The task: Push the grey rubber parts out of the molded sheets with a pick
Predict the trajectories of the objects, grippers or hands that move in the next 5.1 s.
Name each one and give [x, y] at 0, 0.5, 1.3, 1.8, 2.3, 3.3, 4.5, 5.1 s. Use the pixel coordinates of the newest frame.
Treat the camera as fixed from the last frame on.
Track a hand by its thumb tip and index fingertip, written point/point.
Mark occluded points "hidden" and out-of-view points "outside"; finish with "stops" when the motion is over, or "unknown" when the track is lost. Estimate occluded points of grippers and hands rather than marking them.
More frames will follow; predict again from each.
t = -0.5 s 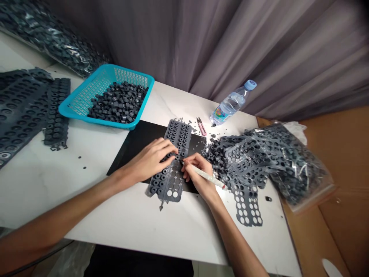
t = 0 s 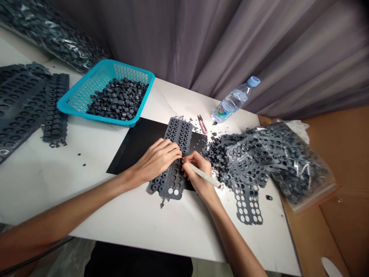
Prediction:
white pen-shaped pick: [203, 174] [214, 174] [213, 173] [213, 173] [213, 172] [212, 175] [206, 174] [207, 174]
grey molded rubber sheet: [173, 158] [172, 159] [172, 159] [172, 159] [172, 159] [169, 163] stops
small grey rubber part: hidden hidden [178, 151] [186, 156] [180, 148] hidden hidden hidden
left hand: [180, 154]/[181, 156] [128, 109]/[129, 105] [177, 147]/[182, 147] [183, 159]/[189, 150] [177, 151]/[182, 141] [178, 160]/[180, 150] [170, 131]/[172, 132] [154, 129]/[157, 126]
right hand: [184, 161]/[185, 164] [193, 157]/[193, 159] [193, 156]/[193, 158] [193, 155]/[193, 158] [194, 155]/[193, 158] [191, 159]/[190, 161] [187, 161]/[187, 163] [187, 161]/[186, 161]

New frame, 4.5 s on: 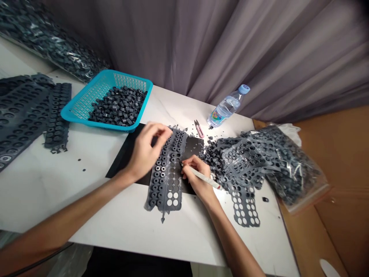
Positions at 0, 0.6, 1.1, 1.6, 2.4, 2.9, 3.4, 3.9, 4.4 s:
white pen-shaped pick: [203, 177] [204, 177] [200, 176] [202, 178] [200, 172] [197, 173] [211, 174] [208, 167] [208, 168]
left hand: [167, 135]/[170, 136] [152, 134]/[156, 131] [173, 163]/[177, 159] [137, 117]/[139, 115] [175, 157]/[179, 153] [169, 137]/[170, 138] [135, 119]/[138, 113] [180, 154]/[187, 153] [182, 154]/[186, 153]
right hand: [184, 165]/[185, 167] [184, 164]/[183, 164] [181, 164]/[182, 166] [184, 165]/[183, 165] [182, 159]/[182, 161] [181, 161]/[182, 163] [192, 158]/[191, 158] [190, 157]/[189, 156] [189, 156]/[188, 157]

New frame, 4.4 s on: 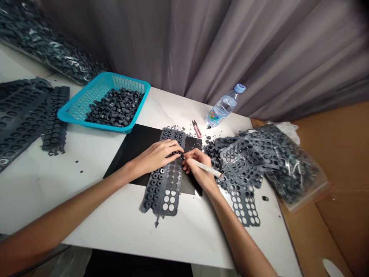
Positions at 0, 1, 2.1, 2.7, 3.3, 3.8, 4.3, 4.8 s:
white pen-shaped pick: [205, 167] [206, 167] [207, 168] [203, 168] [210, 167] [209, 167] [204, 174] [197, 177]
left hand: [179, 154]/[184, 153] [178, 153]/[182, 153] [176, 157]/[181, 153] [179, 147]/[181, 148] [181, 147]/[191, 146] [183, 148]/[194, 147] [188, 151]/[199, 149] [190, 156]/[198, 150]

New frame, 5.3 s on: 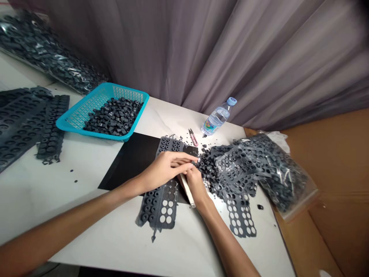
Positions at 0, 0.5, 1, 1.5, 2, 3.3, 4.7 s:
white pen-shaped pick: [187, 190] [190, 183] [202, 176] [205, 169] [202, 176] [195, 178] [203, 177]
left hand: [195, 165]/[201, 159] [206, 150]/[212, 145] [171, 165]/[174, 158] [170, 164]/[173, 161] [170, 164]/[175, 159] [169, 148]/[171, 149] [172, 162]/[177, 159]
right hand: [180, 170]/[175, 167] [181, 166]/[178, 163] [186, 159]/[183, 154] [192, 154]/[190, 150] [186, 160]/[185, 153] [177, 166]/[178, 168] [185, 160]/[185, 162]

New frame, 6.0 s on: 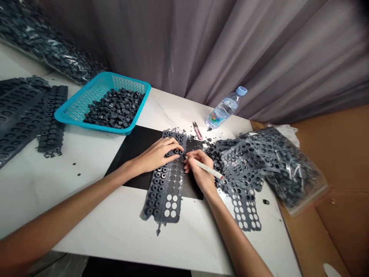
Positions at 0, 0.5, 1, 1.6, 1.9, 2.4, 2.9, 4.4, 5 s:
white pen-shaped pick: [208, 168] [204, 169] [211, 173] [210, 175] [210, 174] [208, 174] [207, 174] [207, 176] [204, 182]
small grey rubber part: hidden hidden [177, 147] [184, 152] [186, 153] [187, 155] [188, 157] [189, 154] hidden
left hand: [179, 156]/[185, 151] [183, 152]/[184, 154] [175, 147]/[180, 144] [181, 152]/[189, 148] [182, 152]/[189, 150] [182, 154]/[190, 152] [185, 159]/[191, 153] [188, 155]/[190, 151] [190, 142]/[191, 143]
right hand: [188, 154]/[188, 156] [186, 157]/[187, 158] [196, 154]/[195, 155] [197, 154]/[195, 155] [197, 154]/[195, 155] [195, 155]/[194, 155] [195, 155]/[194, 156] [194, 155]/[193, 156] [189, 162]/[186, 163]

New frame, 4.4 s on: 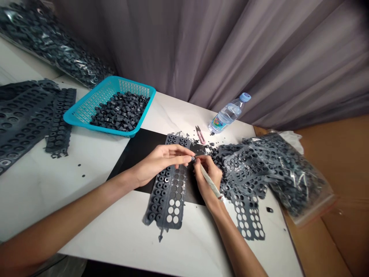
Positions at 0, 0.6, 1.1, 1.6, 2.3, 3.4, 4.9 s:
white pen-shaped pick: [210, 181] [207, 187] [206, 173] [204, 174] [202, 175] [207, 177] [208, 178]
left hand: [192, 159]/[194, 155] [193, 146]/[194, 147] [176, 160]/[182, 156] [172, 163]/[179, 160] [174, 161]/[179, 159] [177, 154]/[183, 150] [178, 167]/[182, 154]
right hand: [198, 160]/[196, 161] [192, 166]/[189, 167] [186, 159]/[186, 160] [183, 161]/[182, 162] [182, 161]/[181, 163] [187, 159]/[187, 162] [188, 161]/[188, 163]

